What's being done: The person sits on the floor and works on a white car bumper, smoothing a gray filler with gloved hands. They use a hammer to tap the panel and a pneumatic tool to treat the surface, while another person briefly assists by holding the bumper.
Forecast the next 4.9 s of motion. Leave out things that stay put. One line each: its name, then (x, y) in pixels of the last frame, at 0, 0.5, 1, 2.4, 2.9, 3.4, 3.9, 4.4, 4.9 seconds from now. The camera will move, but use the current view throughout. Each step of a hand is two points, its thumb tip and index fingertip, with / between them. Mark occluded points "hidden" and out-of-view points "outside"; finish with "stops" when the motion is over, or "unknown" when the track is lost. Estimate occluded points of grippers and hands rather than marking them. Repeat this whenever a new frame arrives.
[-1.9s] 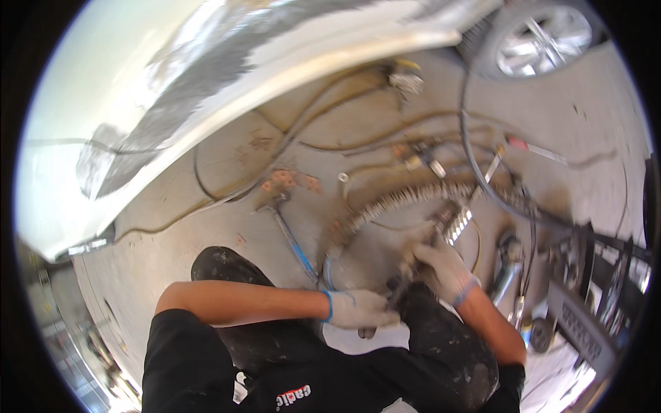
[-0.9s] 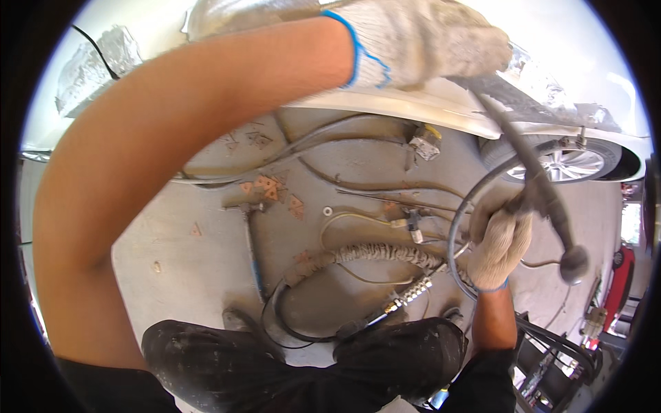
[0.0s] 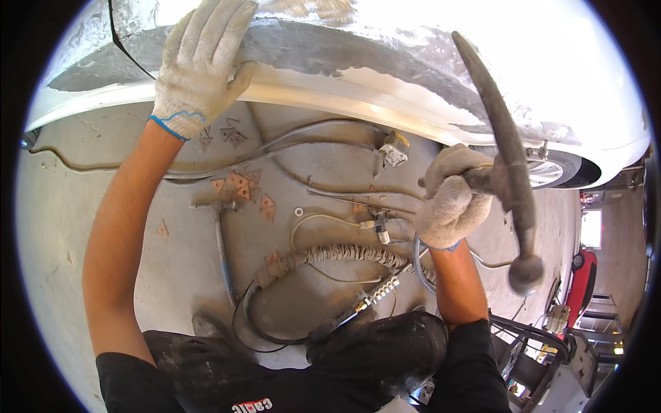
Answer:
body hammer with pointed pick and round face: (498, 180) (487, 148) (465, 108) (421, 96) (441, 95) (463, 172) (477, 171) (469, 134) (449, 129)
left hand: (236, 62)/(243, 7) (237, 59)/(245, 4) (237, 58)/(244, 4) (239, 58)/(246, 2) (236, 61)/(248, 4) (318, 41)/(372, 8) (377, 53)/(421, 36) (221, 49)/(282, 4) (218, 58)/(262, 11)
right hand: (461, 145)/(438, 143) (448, 133)/(433, 125) (413, 114)/(421, 101) (393, 104)/(405, 99) (409, 105)/(421, 98) (426, 169)/(445, 164) (446, 172)/(445, 171) (424, 138)/(423, 133) (395, 122)/(416, 114)

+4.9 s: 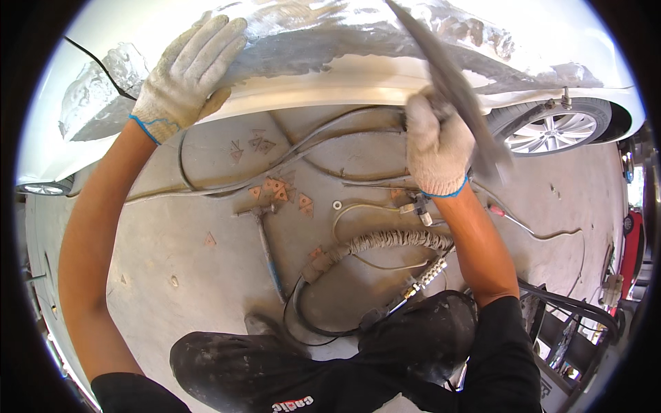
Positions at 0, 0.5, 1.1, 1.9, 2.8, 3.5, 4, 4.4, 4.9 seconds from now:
body hammer with pointed pick and round face: (450, 93) (462, 67) (512, 127) (447, 117) (369, 89) (465, 179) (482, 141) (519, 105) (504, 115)
left hand: (218, 83)/(238, 34) (222, 82)/(239, 36) (425, 37)/(462, 25) (210, 77)/(232, 32) (184, 94)/(209, 42) (454, 49)/(468, 33) (308, 34)/outside (413, 37)/(415, 17) (304, 59)/(349, 7)
right hand: (392, 100)/(413, 87) (407, 92)/(423, 73) (473, 125)/(466, 119) (408, 122)/(416, 111) (381, 108)/(396, 102) (439, 176)/(441, 175) (457, 149)/(458, 159) (493, 115)/(483, 116) (465, 111)/(457, 109)

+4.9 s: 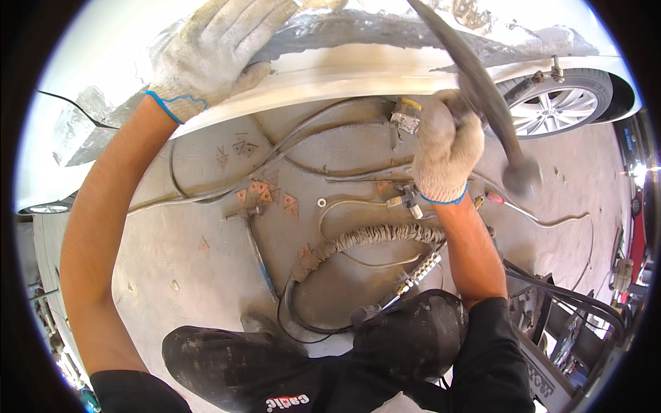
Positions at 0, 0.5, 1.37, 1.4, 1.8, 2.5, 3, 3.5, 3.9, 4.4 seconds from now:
body hammer with pointed pick and round face: (473, 93) (460, 98) (499, 110) (494, 108) (448, 59) (517, 96) (503, 98) (425, 65) (451, 55) (414, 34)
left hand: (255, 64)/(283, 5) (246, 58)/(277, 4) (385, 30)/(406, 0) (372, 30)/outside (271, 53)/(303, 0) (277, 52)/outside (325, 26)/outside (197, 98)/(191, 44) (257, 53)/outside (234, 78)/(245, 26)
right hand: (420, 93)/(418, 93) (405, 100)/(411, 80) (460, 114)/(453, 112) (460, 113)/(453, 110) (418, 77)/(428, 68) (480, 90)/(475, 81) (456, 102)/(452, 101) (392, 88)/(397, 85) (416, 77)/(420, 77) (378, 68)/(397, 58)

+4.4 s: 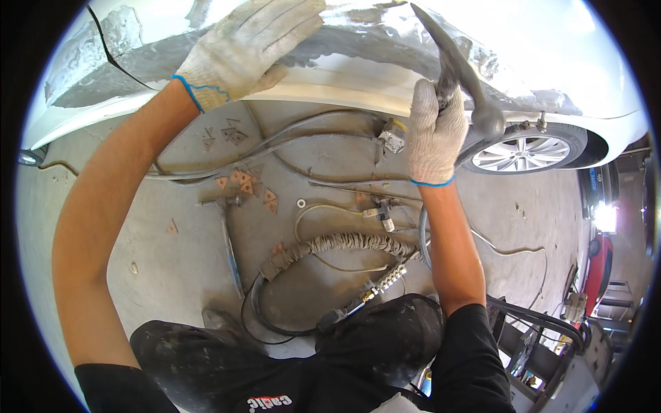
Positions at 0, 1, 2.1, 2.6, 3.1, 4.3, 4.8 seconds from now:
body hammer with pointed pick and round face: (452, 74) (497, 116) (508, 108) (504, 121) (467, 107) (415, 164) (394, 177)
left hand: (270, 58)/(304, 14) (366, 35)/(415, 19) (259, 61)/(297, 7) (357, 47)/(392, 13) (202, 63)/(226, 3) (388, 52)/(447, 45) (296, 37)/(349, 11)
right hand: (421, 92)/(429, 87) (461, 118)/(459, 121) (467, 102)/(459, 113) (464, 115)/(457, 128) (426, 116)/(425, 122) (394, 173)/(394, 168) (377, 185)/(379, 173)

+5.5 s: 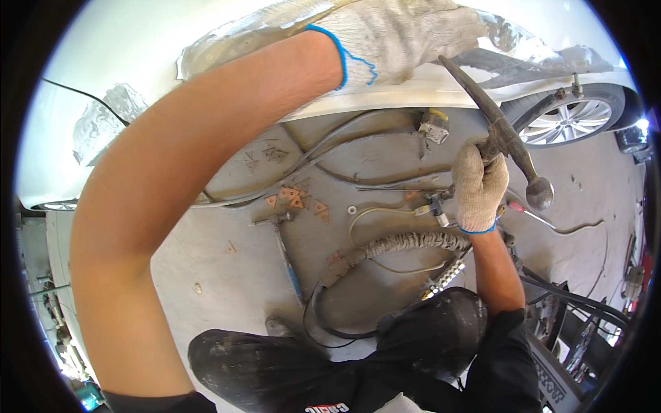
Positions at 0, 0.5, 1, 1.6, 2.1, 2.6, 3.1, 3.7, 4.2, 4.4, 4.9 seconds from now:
body hammer with pointed pick and round face: (498, 139) (487, 120) (488, 123) (481, 130) (471, 64) (443, 64) (460, 69) (483, 132) (435, 94) (435, 80) (444, 102)
left hand: (413, 39)/(422, 27) (285, 80)/(318, 29) (289, 78)/(328, 24) (300, 66)/(334, 6) (246, 97)/(240, 42) (257, 98)/(232, 54) (254, 100)/(233, 47) (298, 66)/(330, 3) (215, 105)/(215, 49) (224, 107)/(212, 56) (231, 106)/(210, 54)
right hand: (459, 144)/(458, 149) (449, 118)/(447, 119) (437, 137)/(443, 118) (450, 142)/(450, 147) (428, 88)/(432, 90) (398, 77)/(414, 56) (432, 82)/(436, 53) (456, 136)/(456, 144) (403, 112)/(411, 118) (393, 98)/(400, 83) (398, 121)/(413, 103)

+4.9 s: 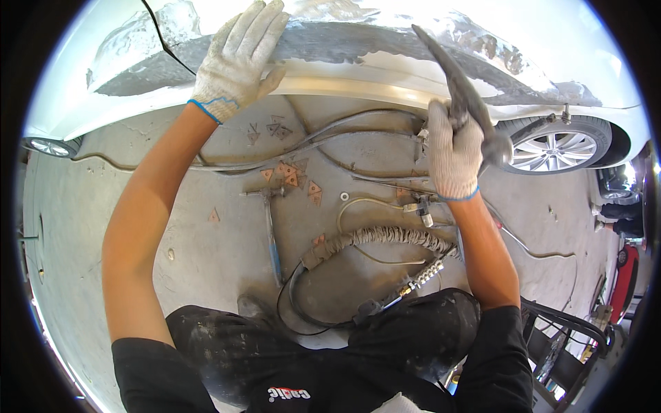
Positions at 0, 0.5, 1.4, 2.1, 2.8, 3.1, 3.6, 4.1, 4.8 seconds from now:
body hammer with pointed pick and round face: (461, 101) (426, 174) (418, 168) (414, 168) (416, 171) (417, 176) (382, 175) stops
left hand: (273, 60)/(277, 7) (432, 55)/(467, 28) (301, 46)/outside (253, 56)/(272, 3) (256, 69)/(262, 15) (356, 59)/(375, 10) (287, 35)/outside (277, 44)/(278, 0) (377, 40)/(432, 20)
right hand: (421, 108)/(434, 97) (404, 176)/(415, 181) (401, 175)/(404, 179) (397, 175)/(400, 176) (401, 180)/(403, 181) (399, 182)/(402, 182) (381, 184)/(394, 186) stops

